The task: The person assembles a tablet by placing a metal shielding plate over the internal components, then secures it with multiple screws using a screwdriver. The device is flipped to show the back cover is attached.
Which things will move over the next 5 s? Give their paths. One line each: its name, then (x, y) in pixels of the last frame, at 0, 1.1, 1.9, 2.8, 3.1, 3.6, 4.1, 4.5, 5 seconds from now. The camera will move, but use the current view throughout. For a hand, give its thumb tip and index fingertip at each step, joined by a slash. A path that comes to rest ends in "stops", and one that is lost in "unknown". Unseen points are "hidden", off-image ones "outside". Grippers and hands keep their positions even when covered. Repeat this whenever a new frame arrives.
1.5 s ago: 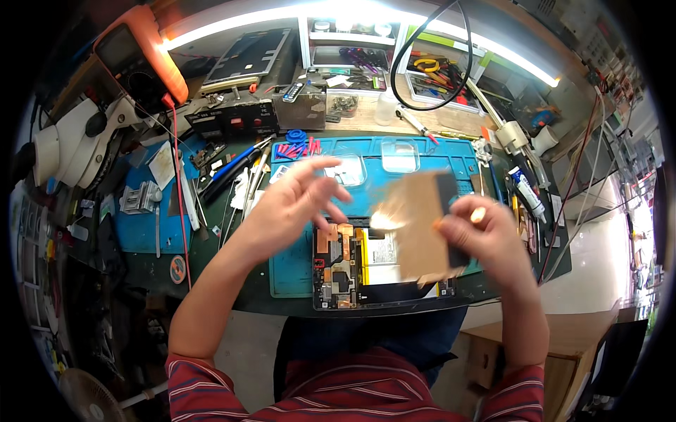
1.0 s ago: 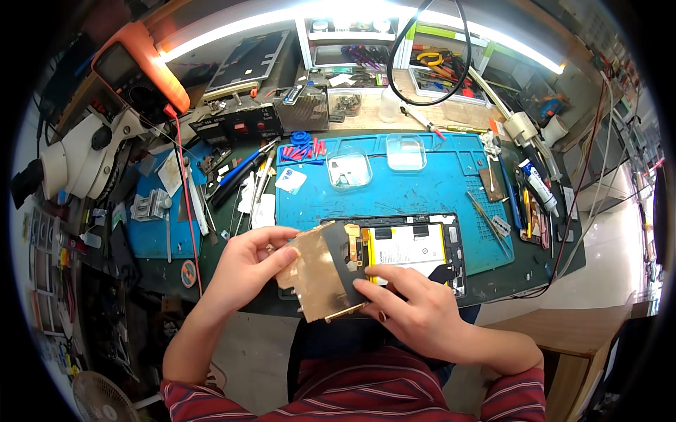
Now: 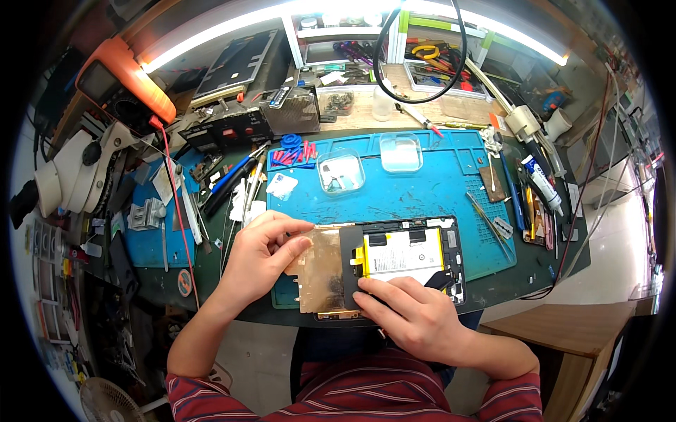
copper shielding plate: (327, 269) (325, 271) (341, 269) (337, 263) (338, 251) (353, 272) (356, 271) (359, 270) (366, 273)
small precision screwdriver: (382, 332) (388, 311) (419, 296) (433, 267) (407, 302) (416, 334) (412, 337) (416, 338) (430, 343)
left hand: (304, 242)/(307, 229) (301, 243)/(307, 230) (313, 241)/(318, 226) (306, 277)/(308, 251) (307, 263)/(310, 236) (315, 284)/(325, 262) (304, 284)/(305, 255) (330, 320)/(328, 299) (334, 321)/(333, 305)
right hand: (376, 314)/(364, 295) (388, 292)/(368, 264) (378, 292)/(381, 255) (419, 243)/(398, 224) (378, 299)/(369, 266) (395, 314)/(383, 297) (392, 316)/(386, 295) (398, 312)/(388, 290) (404, 319)/(394, 296)

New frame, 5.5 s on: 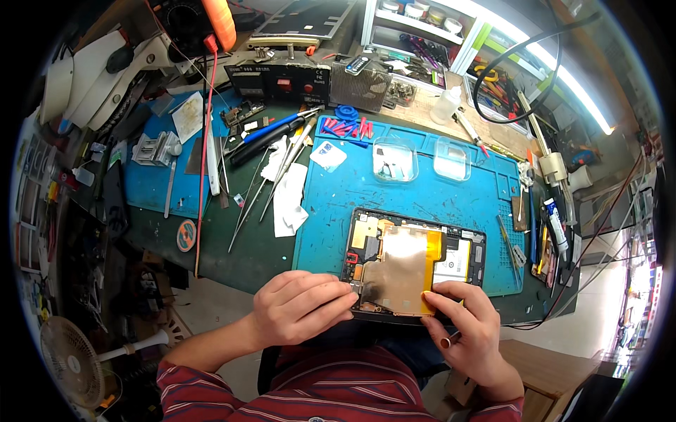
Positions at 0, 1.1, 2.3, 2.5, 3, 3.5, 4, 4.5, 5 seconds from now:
copper shielding plate: (401, 270) (399, 269) (426, 260) (498, 213) (504, 189) stops
small precision screwdriver: (449, 340) (440, 337) (466, 348) (526, 299) (532, 235) (525, 236) (523, 250) stops
left hand: (348, 311)/(353, 297) (350, 315)/(357, 291) (343, 318)/(340, 293) (335, 313)/(329, 283) (330, 243)/(327, 202) (361, 163)/(378, 124) (315, 144)/(333, 134) (98, 234)/(82, 235) (114, 217)/(105, 213)
right hand: (426, 319)/(429, 295) (422, 317)/(424, 295) (437, 316)/(447, 293) (503, 267)/(516, 247) (520, 219)/(525, 208) (519, 242)/(526, 233) (541, 240)/(539, 230) (537, 271)/(541, 258) (537, 288)/(539, 277)

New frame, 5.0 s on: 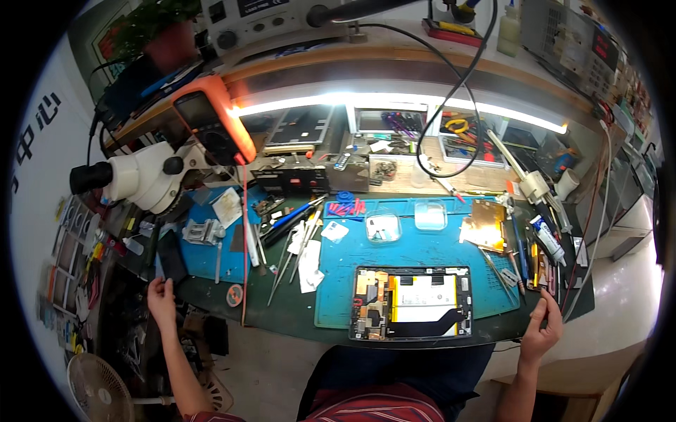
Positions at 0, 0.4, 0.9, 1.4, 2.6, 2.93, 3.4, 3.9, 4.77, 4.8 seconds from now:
black tablet display panel: (301, 127) (301, 127) (314, 118) (321, 123) (486, 306) (467, 341) (521, 340) (522, 301) (428, 296) (427, 295)
left hand: (167, 280)/(158, 276) (316, 168)/(307, 143) (314, 133)/(310, 127) (292, 140)/(304, 122) (440, 380)/(452, 372) (407, 329)/(407, 295) (468, 346)/(493, 347) (459, 403)/(470, 393) (406, 354)/(397, 324) (406, 354)/(397, 323)
right hand: (542, 302)/(542, 292) (536, 303)/(536, 293) (532, 304)/(532, 295) (529, 303)/(530, 295) (474, 354)/(482, 328) (497, 345)/(479, 326) (596, 336)/(572, 271) (570, 242)/(529, 206) (422, 372)/(422, 268) (421, 371)/(421, 268)

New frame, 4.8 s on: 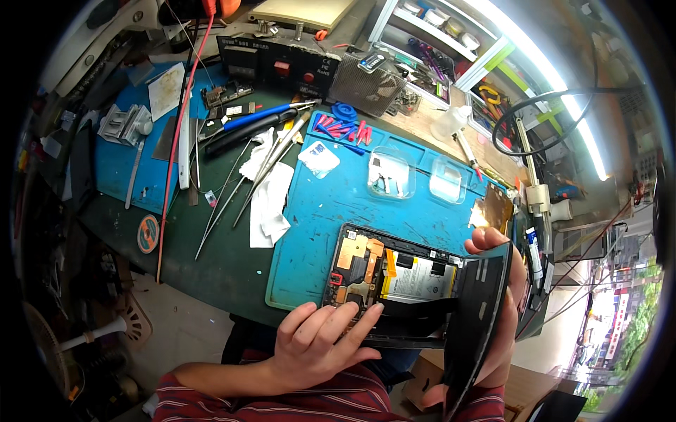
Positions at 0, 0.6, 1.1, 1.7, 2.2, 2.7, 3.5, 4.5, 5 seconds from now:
black tablet display panel: (477, 322) (472, 317) (462, 316) (455, 310) (471, 319) (471, 318) (517, 329) (502, 329) (486, 313)
right hand: (417, 392)/(491, 286) (411, 389)/(480, 298) (421, 355)/(464, 296) (412, 346)/(460, 293) (501, 314)/(497, 242) (499, 316)/(496, 242) (535, 317)/(534, 257) (588, 312)/(564, 260) (501, 373)/(544, 294)

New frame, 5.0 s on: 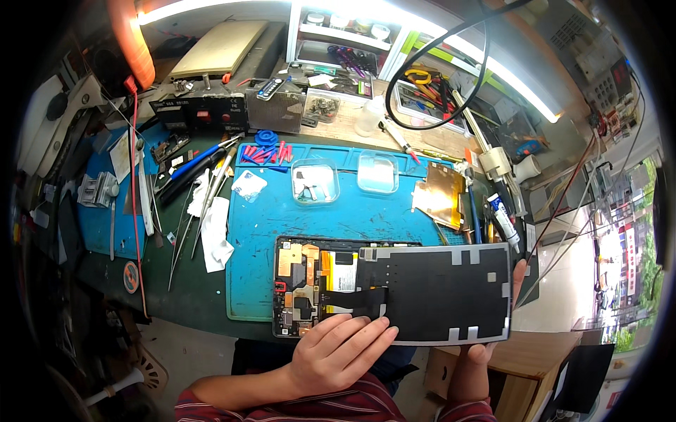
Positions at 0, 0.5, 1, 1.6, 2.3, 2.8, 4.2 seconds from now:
copper shielding plate: (439, 194) (439, 194) (440, 194) (469, 197) (326, 317) (276, 273) (219, 258)
left hand: (371, 346)/(391, 328) (376, 342)/(394, 326) (370, 344)/(387, 330) (319, 356)/(327, 353) (286, 336)/(261, 272) (236, 272)/(235, 236) (311, 338)/(297, 283)
right hand: (480, 352)/(517, 259) (474, 294)/(484, 264) (455, 230)/(460, 206) (506, 222)/(506, 192) (384, 306)/(375, 271) (350, 358)/(347, 338) (329, 332)/(327, 276)

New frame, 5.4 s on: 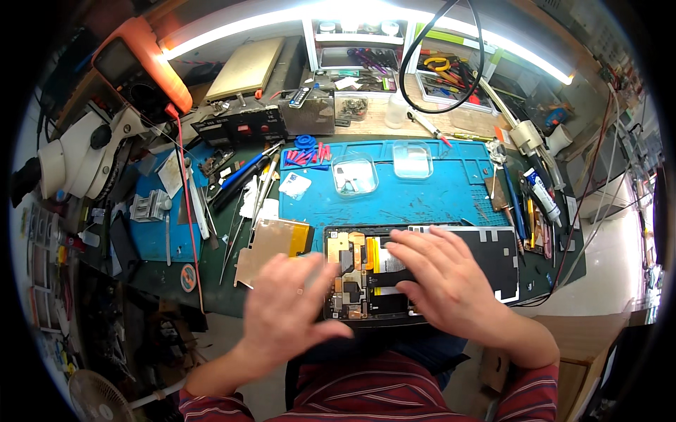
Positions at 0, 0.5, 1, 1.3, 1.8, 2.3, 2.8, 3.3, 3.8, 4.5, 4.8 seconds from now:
copper shielding plate: (272, 248) (273, 259) (265, 261) (283, 270) (492, 184) (470, 181) (441, 239) (484, 214) (493, 177) (480, 178) (480, 178)
left hand: (354, 327)/(330, 264) (247, 295)/(255, 269) (232, 274)/(236, 259) (237, 278)/(239, 269) (295, 214)/(308, 197) (333, 168)/(342, 151) (307, 152)/(321, 145) (294, 145)/(303, 132) (315, 169)/(318, 150) (295, 153)/(294, 131) (298, 151)/(295, 130)
right hand: (403, 288)/(393, 247) (430, 277)/(425, 235) (432, 278)/(426, 238) (428, 278)/(428, 232) (521, 176)/(520, 158) (505, 160)/(504, 138) (485, 270)/(496, 272) (527, 224)/(532, 213) (513, 158)/(518, 146) (350, 181)/(357, 170) (349, 176)/(361, 171)

